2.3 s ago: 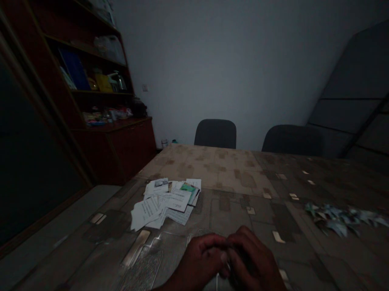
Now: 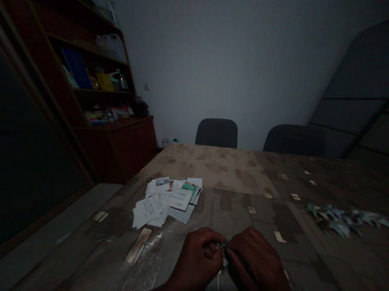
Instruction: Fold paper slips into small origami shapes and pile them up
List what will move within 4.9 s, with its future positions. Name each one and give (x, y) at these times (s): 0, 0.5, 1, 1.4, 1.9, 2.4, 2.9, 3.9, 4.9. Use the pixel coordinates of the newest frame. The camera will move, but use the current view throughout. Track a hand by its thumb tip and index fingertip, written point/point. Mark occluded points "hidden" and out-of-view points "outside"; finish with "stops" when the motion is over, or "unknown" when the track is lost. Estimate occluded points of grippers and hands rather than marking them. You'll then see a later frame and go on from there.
small folded paper origami: (224, 254) (224, 253) (222, 252) (223, 252) (223, 254) (227, 254) (225, 257) (224, 248) (224, 244)
left hand: (218, 253)/(228, 248) (223, 250)/(227, 247) (226, 238)/(227, 244) (226, 242)/(225, 246) (225, 247)/(227, 248) (226, 258)/(229, 251) (222, 257)/(230, 251) (223, 247)/(226, 241) (220, 250)/(222, 249)
right hand: (231, 251)/(229, 256) (233, 245)/(232, 252) (231, 242)/(227, 245) (231, 243)/(228, 247) (228, 246)/(227, 249) (233, 245)/(233, 255) (232, 248)/(230, 255) (228, 245)/(228, 250) (233, 246)/(228, 251)

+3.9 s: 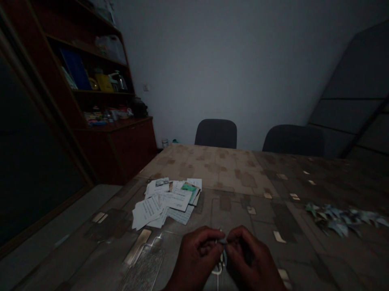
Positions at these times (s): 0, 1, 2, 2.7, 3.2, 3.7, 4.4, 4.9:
left hand: (222, 247)/(225, 242) (220, 250)/(222, 249) (219, 251)/(222, 252) (222, 244)/(217, 247) (221, 245)/(218, 241) (226, 242)/(217, 252) (223, 237)/(213, 244) (220, 232)/(210, 243)
right hand: (227, 245)/(228, 250) (232, 246)/(227, 252) (234, 249)/(230, 256) (228, 243)/(229, 247) (226, 244)/(230, 253) (226, 238)/(231, 251) (221, 245)/(228, 258) (221, 250)/(229, 258)

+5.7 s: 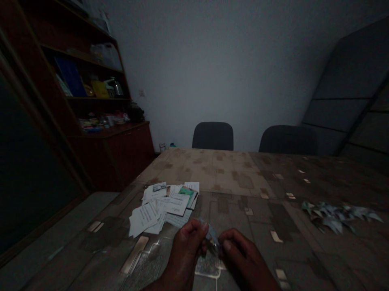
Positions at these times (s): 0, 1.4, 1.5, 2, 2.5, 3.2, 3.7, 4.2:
small folded paper origami: (211, 239) (222, 246) (222, 246) (224, 251) (222, 246) (224, 250) stops
left hand: (209, 224)/(202, 236) (223, 246)/(224, 256) (222, 247)/(224, 257) (224, 252)/(226, 263) (224, 245)/(225, 255) (227, 254)/(228, 264) (229, 256)/(229, 269) (228, 253)/(226, 266)
right hand: (222, 242)/(221, 251) (225, 247)/(229, 253) (226, 246)/(229, 250) (227, 246)/(233, 254) (226, 243)/(231, 246) (227, 249)/(231, 250) (227, 252)/(239, 259) (229, 244)/(238, 258)

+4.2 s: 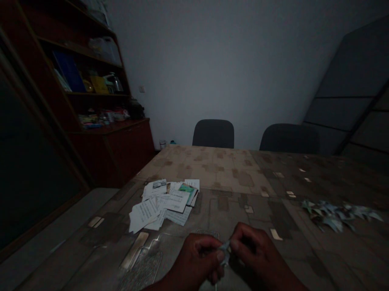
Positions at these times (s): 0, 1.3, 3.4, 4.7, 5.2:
small folded paper origami: (225, 251) (227, 246) (221, 242) (222, 244) (223, 247)
left hand: (228, 251)/(226, 263) (220, 248)/(221, 254) (213, 231)/(212, 240) (214, 233)/(211, 243) (215, 238)/(214, 250)
right hand: (229, 242)/(238, 255) (231, 235)/(234, 250) (236, 246)/(239, 265) (227, 258)/(230, 263) (225, 259)/(235, 268)

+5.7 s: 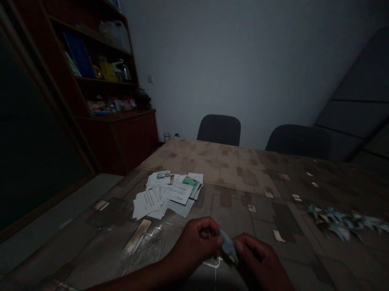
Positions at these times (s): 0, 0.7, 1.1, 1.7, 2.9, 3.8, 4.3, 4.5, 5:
small folded paper origami: (228, 247) (227, 241) (231, 238) (229, 238) (226, 240) (225, 242) (225, 246) stops
left hand: (224, 241)/(218, 240) (227, 241)/(217, 238) (226, 236)/(222, 226) (228, 236)/(221, 230) (226, 239)/(219, 243) (226, 246)/(227, 234) (224, 253)/(227, 231) (222, 253)/(228, 238) (226, 241)/(222, 245)
right hand: (234, 239)/(233, 258) (232, 243)/(232, 247) (237, 238)/(233, 236) (235, 241)/(233, 240) (232, 248)/(228, 248) (236, 249)/(229, 248) (231, 251)/(226, 251) (233, 250)/(228, 254) (232, 243)/(231, 250)

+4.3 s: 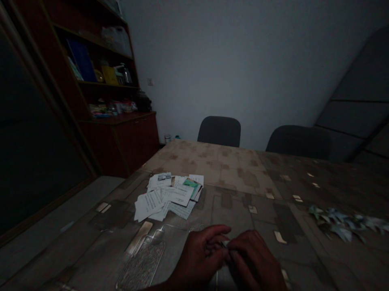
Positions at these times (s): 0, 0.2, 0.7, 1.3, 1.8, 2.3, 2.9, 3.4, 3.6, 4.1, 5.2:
small folded paper origami: (226, 247) (226, 248) (229, 247) (231, 246) (234, 241) (238, 237) (235, 244) (232, 246) (231, 246) (231, 244) (223, 240)
left hand: (225, 255)/(229, 233) (224, 254)/(229, 240) (227, 243)/(223, 247) (227, 238)/(222, 245) (228, 238)/(223, 234) (224, 235)/(218, 236) (225, 252)/(227, 245) (228, 249)/(221, 243) (226, 248)/(224, 229) (229, 241)/(221, 246) (221, 231)/(214, 239)
right hand: (232, 253)/(227, 253) (235, 251)/(229, 255) (234, 244)/(233, 251) (234, 244)/(238, 256) (240, 241)/(242, 251) (243, 241)/(247, 251) (241, 251)/(243, 258) (234, 245)/(240, 257) (235, 241)/(242, 251) (239, 233)/(237, 240) (245, 238)/(250, 256)

